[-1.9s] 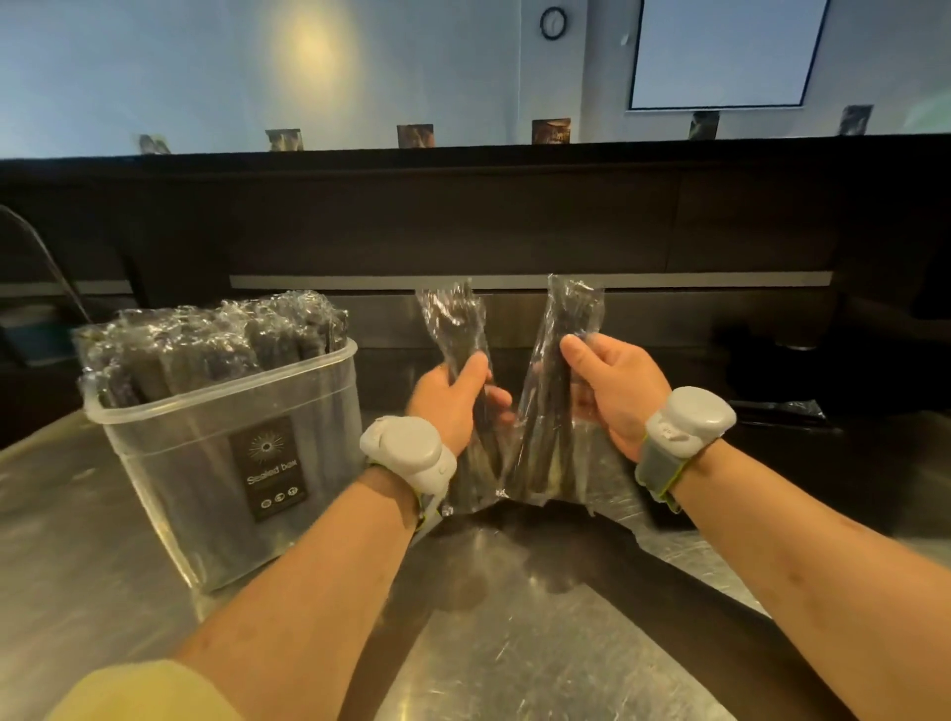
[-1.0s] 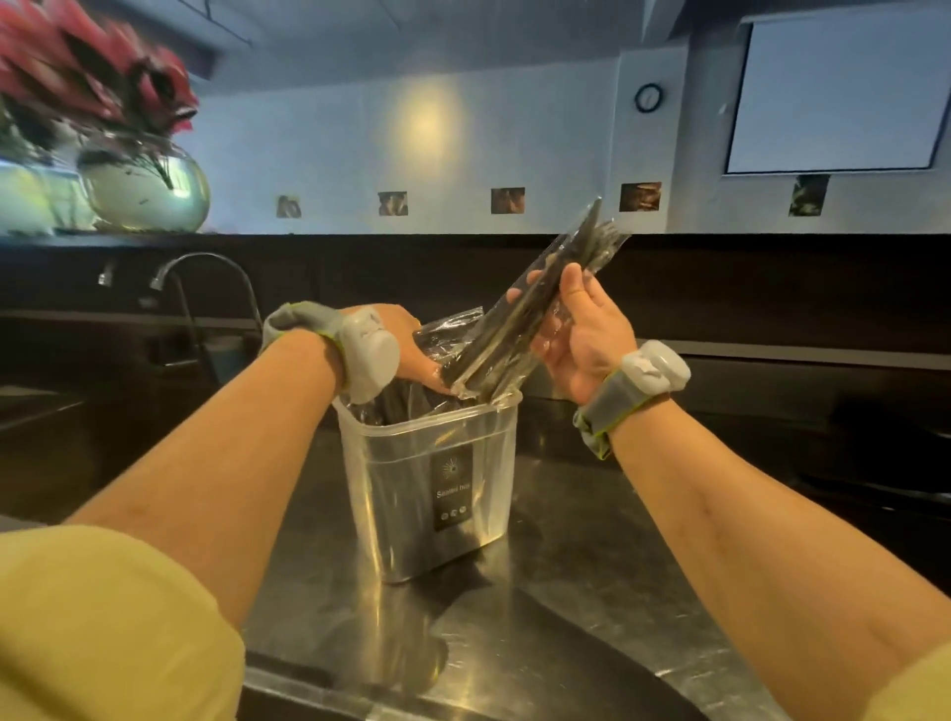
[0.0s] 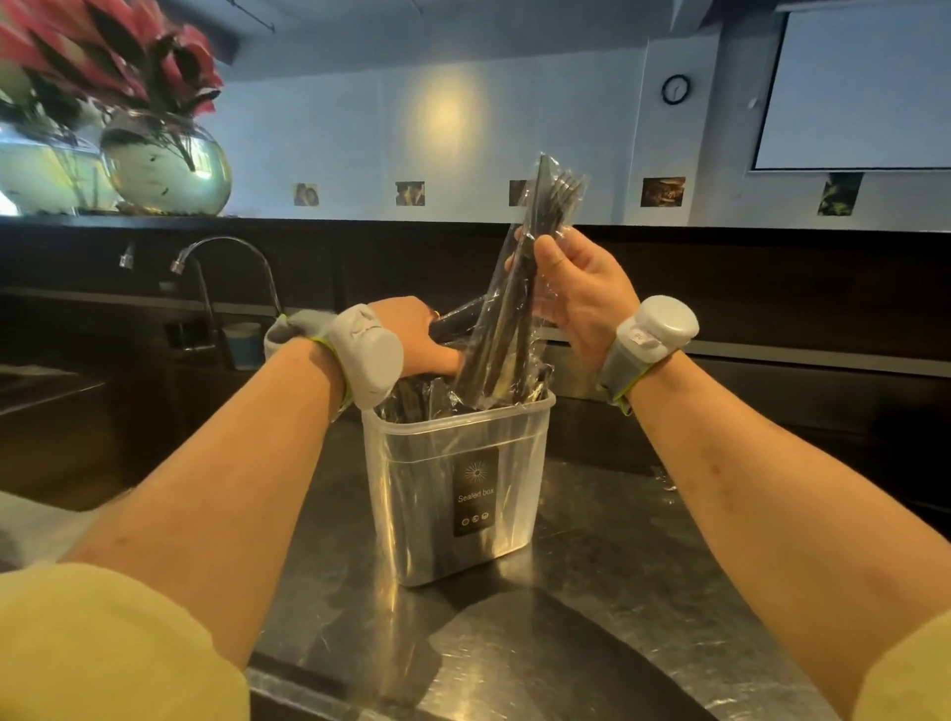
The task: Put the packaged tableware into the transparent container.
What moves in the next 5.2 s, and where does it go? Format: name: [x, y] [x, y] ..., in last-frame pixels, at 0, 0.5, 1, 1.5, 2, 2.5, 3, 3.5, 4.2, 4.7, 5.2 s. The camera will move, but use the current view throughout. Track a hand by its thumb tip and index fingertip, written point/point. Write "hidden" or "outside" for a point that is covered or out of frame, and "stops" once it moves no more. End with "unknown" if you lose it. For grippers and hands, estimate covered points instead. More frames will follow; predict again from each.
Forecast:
bunch of wrapped black cutlery: [514, 294] [507, 293] [500, 301] [499, 299] [496, 307] [510, 302] [526, 302] [531, 287] [505, 291] [510, 327] [507, 370]
bunch of wrapped black cutlery: [438, 327] [426, 300] [436, 284] [437, 282] [446, 274] [461, 282] [477, 286] [451, 313] [440, 342] [431, 335] [417, 321]
left hand: [470, 358]/[431, 359] [454, 308]/[436, 321] [496, 286]/[480, 299] [487, 292]/[476, 290] [490, 275]/[471, 251] [496, 286]/[481, 249] [516, 285]/[501, 246] [477, 315]/[454, 337] [471, 377]/[456, 362] [468, 325]/[442, 359] [449, 297]/[439, 327]
right hand: [532, 243]/[511, 245] [514, 239]/[495, 246] [508, 243]/[513, 292] [511, 246]/[490, 263] [493, 289]/[494, 306] [502, 309]/[512, 317] [517, 304]/[508, 298] [509, 305]/[495, 293] [486, 333]/[474, 310] [508, 245]/[493, 249] [485, 348]/[480, 343]

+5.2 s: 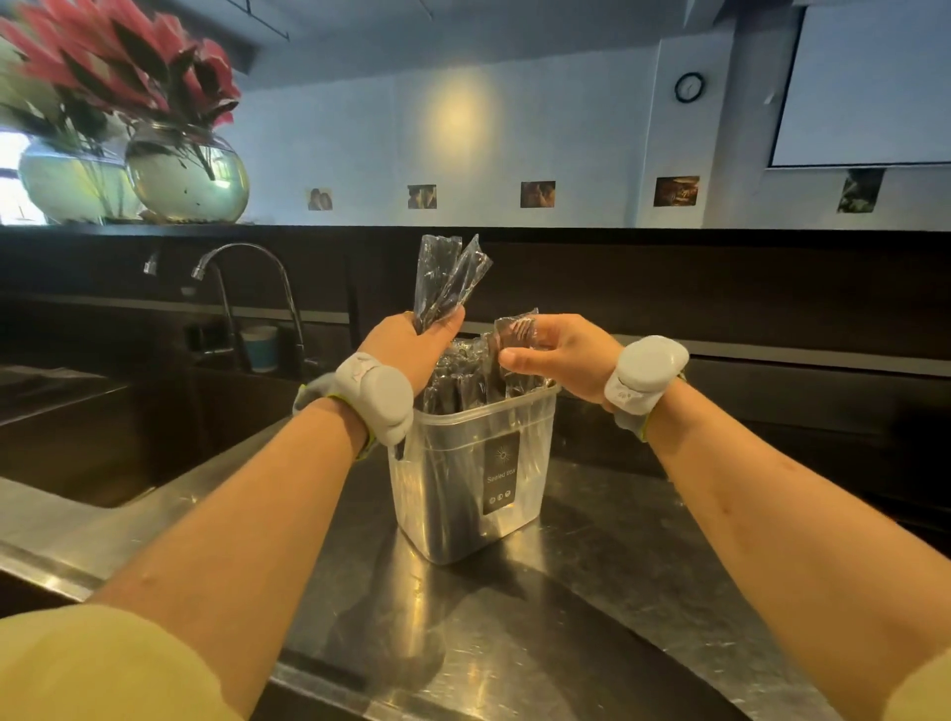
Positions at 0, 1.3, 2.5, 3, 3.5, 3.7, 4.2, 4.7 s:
transparent plastic container: [471, 473] [471, 473] [471, 473] [471, 473] [471, 473] [496, 484] stops
bunch of wrapped black cutlery: [428, 324] [523, 351] [626, 354] [598, 360] [630, 347] [649, 310] [668, 321] [644, 325]
left hand: [459, 301]/[450, 331] [542, 305]/[594, 328] [595, 285]/[593, 299] [574, 287]/[595, 326] [590, 317]/[611, 341] [574, 321]/[553, 318] [526, 402]/[524, 382] [546, 403]/[537, 382]
right hand: [494, 351]/[489, 345] [591, 302]/[554, 309] [644, 255]/[626, 289] [670, 284]/[612, 285] [676, 283]/[651, 279] [708, 243]/[685, 248] [742, 275]/[726, 277] [730, 261]/[707, 255]

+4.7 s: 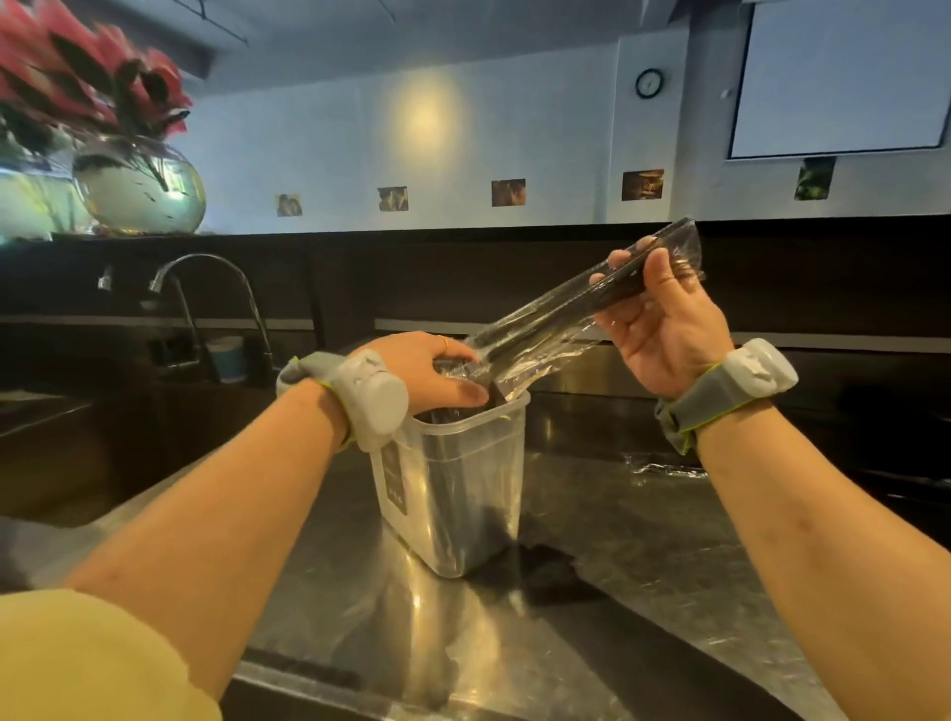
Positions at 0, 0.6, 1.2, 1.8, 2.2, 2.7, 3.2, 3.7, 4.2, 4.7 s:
bunch of wrapped black cutlery: [580, 315] [509, 306] [480, 308] [463, 372] hidden hidden hidden hidden hidden hidden
single wrapped black cutlery packet: [669, 471] [669, 471] [669, 471] [669, 471] [669, 471] [669, 471] [711, 517] [652, 466] [667, 500] [691, 471]
single wrapped black cutlery packet: [947, 491] [947, 491] [947, 491] [947, 491] [947, 491] [947, 491] [854, 486] [797, 459] [826, 382] [764, 464]
left hand: [493, 394]/[486, 375] [459, 390]/[475, 364] [452, 378]/[467, 368] [462, 302]/[486, 297] [473, 368]/[486, 353] [652, 480]/[661, 436] [684, 510]/[694, 510] [642, 440]/[657, 446] [667, 471]/[670, 459] [650, 428]/[720, 474]
right hand: [650, 252]/[631, 247] [538, 244]/[528, 239] [488, 249]/[483, 238] [435, 391]/[432, 363] [557, 412]/[545, 390] [695, 512]/[678, 506] [853, 496]/[849, 481] [753, 436]/[737, 457] [783, 402]/[777, 388] [695, 479]/[672, 458]

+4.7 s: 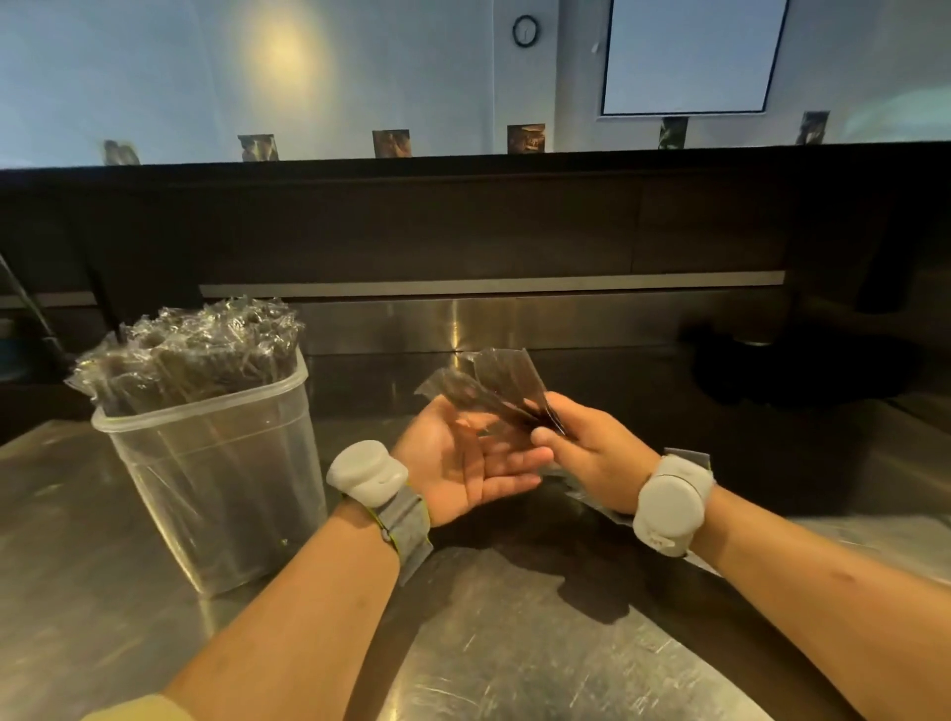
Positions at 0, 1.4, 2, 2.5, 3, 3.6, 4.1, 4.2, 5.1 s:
transparent plastic container: [220, 476] [210, 488] [251, 482] [263, 479] [255, 485] [255, 485] [279, 480] [296, 475] [469, 441]
single wrapped black cutlery packet: [513, 424] [420, 339] [354, 246] [197, 229] [161, 292] [189, 348] hidden hidden hidden
single wrapped black cutlery packet: [538, 413] [399, 338] [284, 226] [42, 210] outside [23, 360] hidden hidden hidden
left hand: [478, 382]/[545, 421] [302, 352]/[286, 335] [273, 352]/[274, 319] [229, 353]/[251, 331] [176, 261]/[240, 316] [225, 293]/[230, 269] [212, 288]/[254, 298] [240, 306]/[273, 306] [456, 342]/[459, 304]
right hand: [524, 430]/[502, 411] [425, 327]/[410, 325] [374, 234]/[357, 232] [223, 234]/[224, 218] [178, 319]/[170, 298] [237, 330]/[239, 320] [268, 352]/[268, 326] [279, 345]/[287, 323] [474, 379]/[471, 309]

